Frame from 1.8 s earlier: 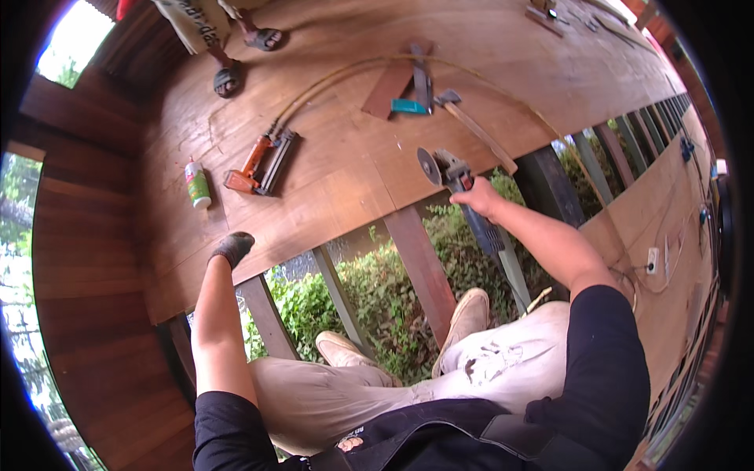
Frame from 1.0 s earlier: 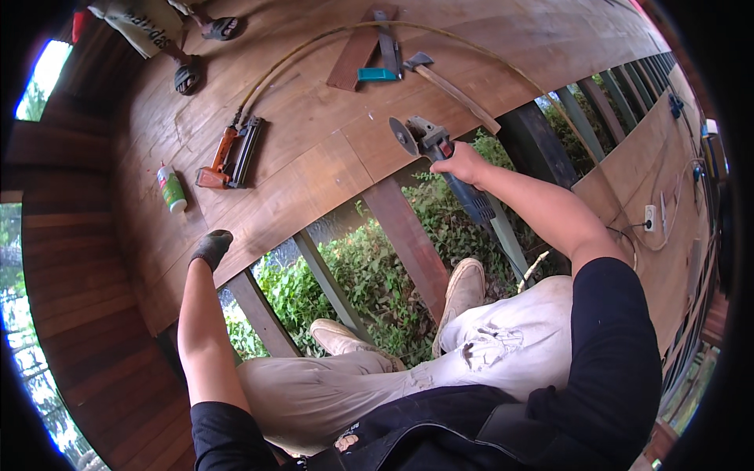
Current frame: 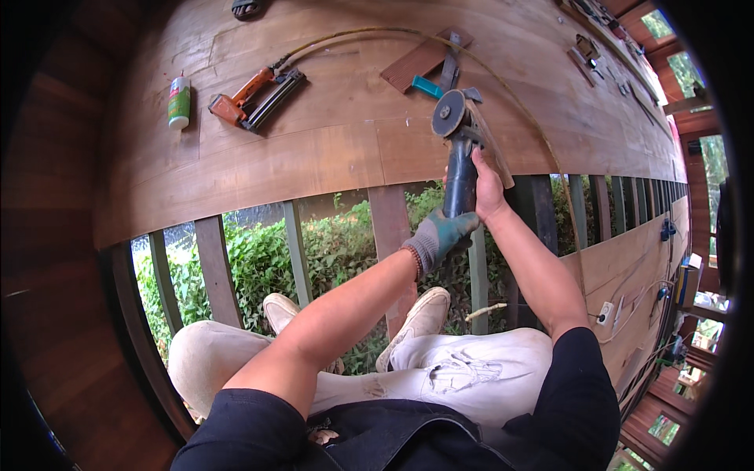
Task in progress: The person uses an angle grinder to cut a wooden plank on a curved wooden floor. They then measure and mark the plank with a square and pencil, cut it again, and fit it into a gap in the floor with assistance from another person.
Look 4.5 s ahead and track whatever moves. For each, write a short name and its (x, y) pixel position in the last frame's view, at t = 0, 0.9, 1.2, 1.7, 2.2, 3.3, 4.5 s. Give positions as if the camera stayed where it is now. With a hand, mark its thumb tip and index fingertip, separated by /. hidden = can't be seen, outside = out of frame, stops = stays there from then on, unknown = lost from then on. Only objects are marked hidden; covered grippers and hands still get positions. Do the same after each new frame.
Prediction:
angle grinder: (459, 159) (459, 173) (458, 177) (457, 188) (449, 190) (438, 185) (430, 176)
long wooden plank: (236, 172) (236, 172) (236, 172) (242, 177) (242, 176) (244, 176) (230, 188)
left hand: (477, 219)/(468, 222) (468, 232)/(459, 225) (330, 182)/(338, 192) (332, 182)/(338, 180) (336, 183)/(343, 182) (351, 183)/(356, 185) (362, 176)/(363, 182)
right hand: (477, 147)/(454, 162) (450, 162)/(449, 170) (448, 174)/(449, 177) (447, 186)/(448, 189) (438, 190)/(443, 189) (426, 187)/(431, 187) (424, 172)/(429, 171)

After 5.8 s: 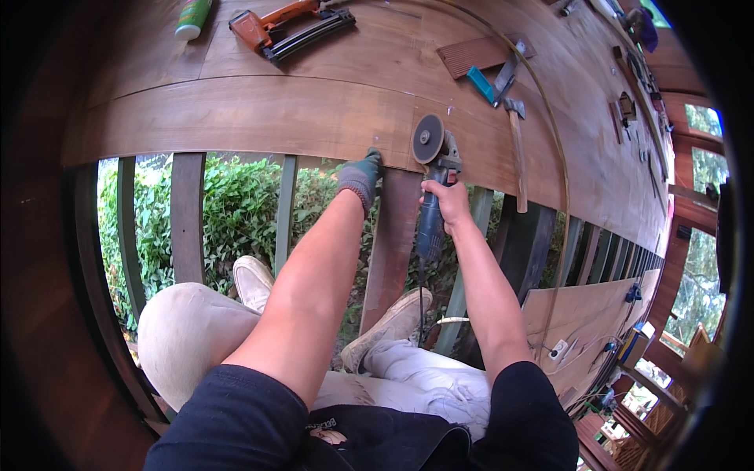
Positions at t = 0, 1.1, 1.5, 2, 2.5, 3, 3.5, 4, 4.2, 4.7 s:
angle grinder: (434, 186) (436, 183) (436, 183) (436, 177) (436, 173) (436, 171) (438, 158) (437, 157) (436, 161) (434, 180)
right hand: (424, 183)/(428, 184) (427, 177)/(430, 181) (426, 179)/(431, 181) (426, 173)/(431, 176) (427, 167)/(431, 170) (427, 166)/(432, 169) (427, 153)/(432, 157) (427, 151)/(432, 156) (427, 157)/(431, 161) (425, 177)/(433, 178)

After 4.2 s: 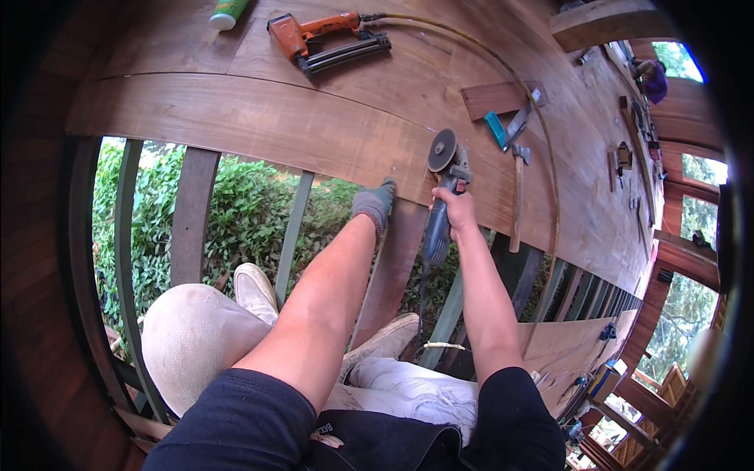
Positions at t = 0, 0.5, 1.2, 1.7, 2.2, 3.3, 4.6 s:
angle grinder: (442, 194) (438, 213) (436, 231) (533, 235) (527, 276) (512, 249) (521, 262)
long wooden plank: (262, 119) (262, 118) (261, 118) (267, 116) (276, 119) (287, 123) (287, 123)
left hand: (387, 177)/(374, 191) (389, 176)/(375, 185) (387, 177)/(375, 185) (366, 169)/(366, 175) (350, 165)/(352, 169) (371, 153)/(363, 122) (503, 286)/(495, 269)
right hand: (434, 190)/(437, 194) (430, 208)/(436, 210) (425, 224)/(429, 226) (500, 219)/(501, 219) (506, 264)/(504, 264) (494, 252)/(491, 251) (532, 239)/(505, 226)

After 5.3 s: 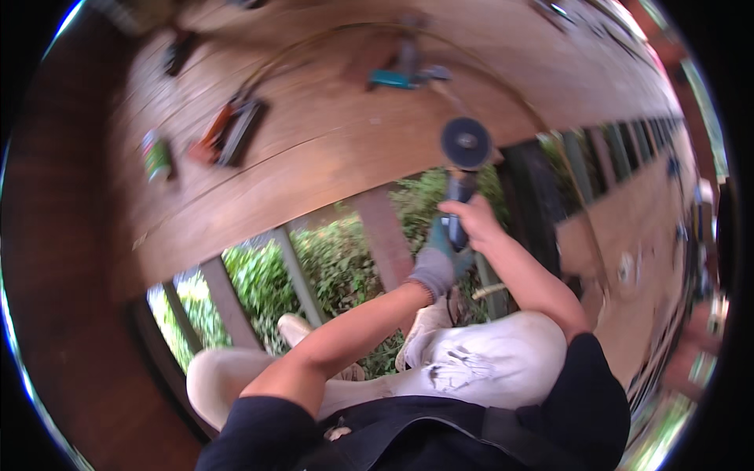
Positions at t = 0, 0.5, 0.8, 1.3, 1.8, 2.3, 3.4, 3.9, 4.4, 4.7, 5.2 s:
angle grinder: (459, 188) (547, 216) (567, 256) (576, 261) (581, 258) (544, 244) stops
orange nail gun: (227, 133) (227, 133) (227, 133) (227, 133) (227, 133) (227, 133) (227, 133) (229, 137) (249, 141) (299, 114) (295, 108)
left hand: (475, 247)/(449, 223) (349, 193)/(333, 173) (287, 202)/(263, 191) (301, 207)/(265, 197) (262, 193)/(242, 195) (259, 191)/(232, 196) (254, 209)/(242, 205) (220, 280)/(226, 290) (219, 279)/(219, 291) (216, 279)/(218, 290) (214, 284)/(220, 288)
right hand: (440, 204)/(443, 204) (526, 210)/(531, 213) (562, 245)/(563, 256) (578, 247)/(573, 261) (571, 252)/(573, 264) (447, 171)/(442, 141) (321, 184)/(311, 160) (243, 133)/(236, 122) (243, 127)/(243, 123) (295, 98)/(301, 93) (350, 167)/(350, 138)

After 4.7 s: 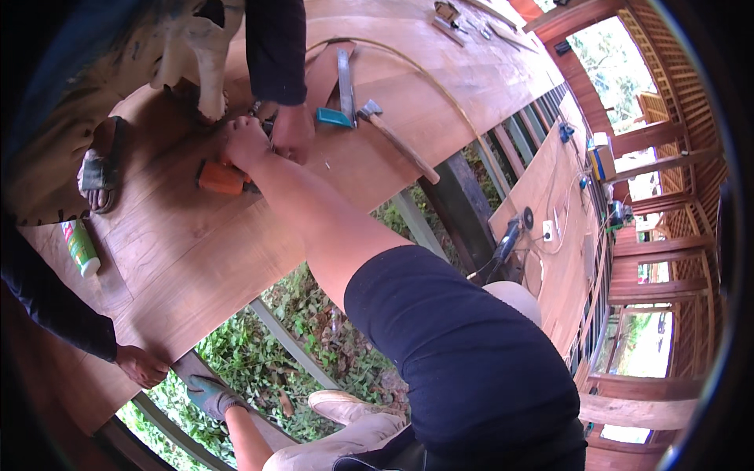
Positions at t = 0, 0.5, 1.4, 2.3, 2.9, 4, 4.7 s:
long wooden plank: (206, 288) (206, 288) (178, 312) (194, 306) (194, 297) (191, 308) (191, 308)
left hand: (189, 375)/(191, 385) (187, 380)/(192, 383) (164, 357)/(168, 354) (147, 366)/(156, 363) (144, 370)/(157, 378) (179, 316)/(129, 321) (194, 307)/(141, 320)
right hand: (228, 150)/(232, 143) (305, 217)/(299, 187) (363, 204)/(355, 154) (353, 215)/(352, 163) stops

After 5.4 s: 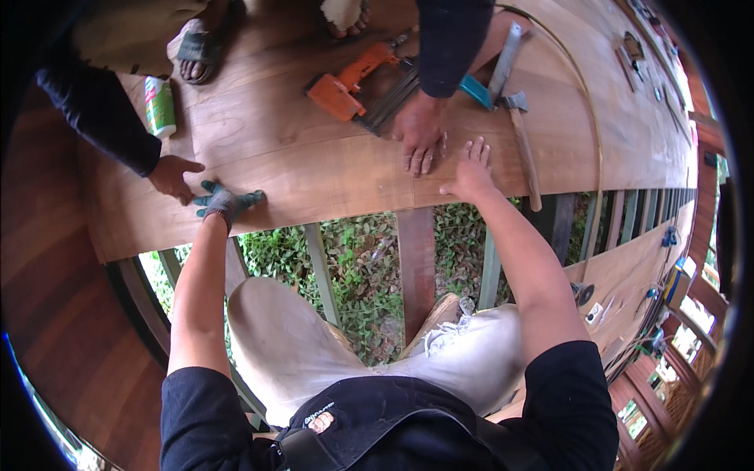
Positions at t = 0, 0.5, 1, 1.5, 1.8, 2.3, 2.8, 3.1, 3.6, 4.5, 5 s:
try square with teal handle: (490, 82) (490, 82) (490, 82) (490, 82) (490, 82) (490, 82) (490, 82) (490, 82) (490, 82) (487, 84) (474, 151)
right hand: (447, 191)/(474, 145) (458, 190)/(480, 142) (457, 189)/(479, 140) (447, 193)/(465, 151) (444, 190)/(468, 144) (441, 188)/(465, 143) (439, 186)/(462, 141) (438, 184)/(459, 140) (438, 182)/(456, 139) (471, 97)/(480, 81) (457, 167)/(464, 150)

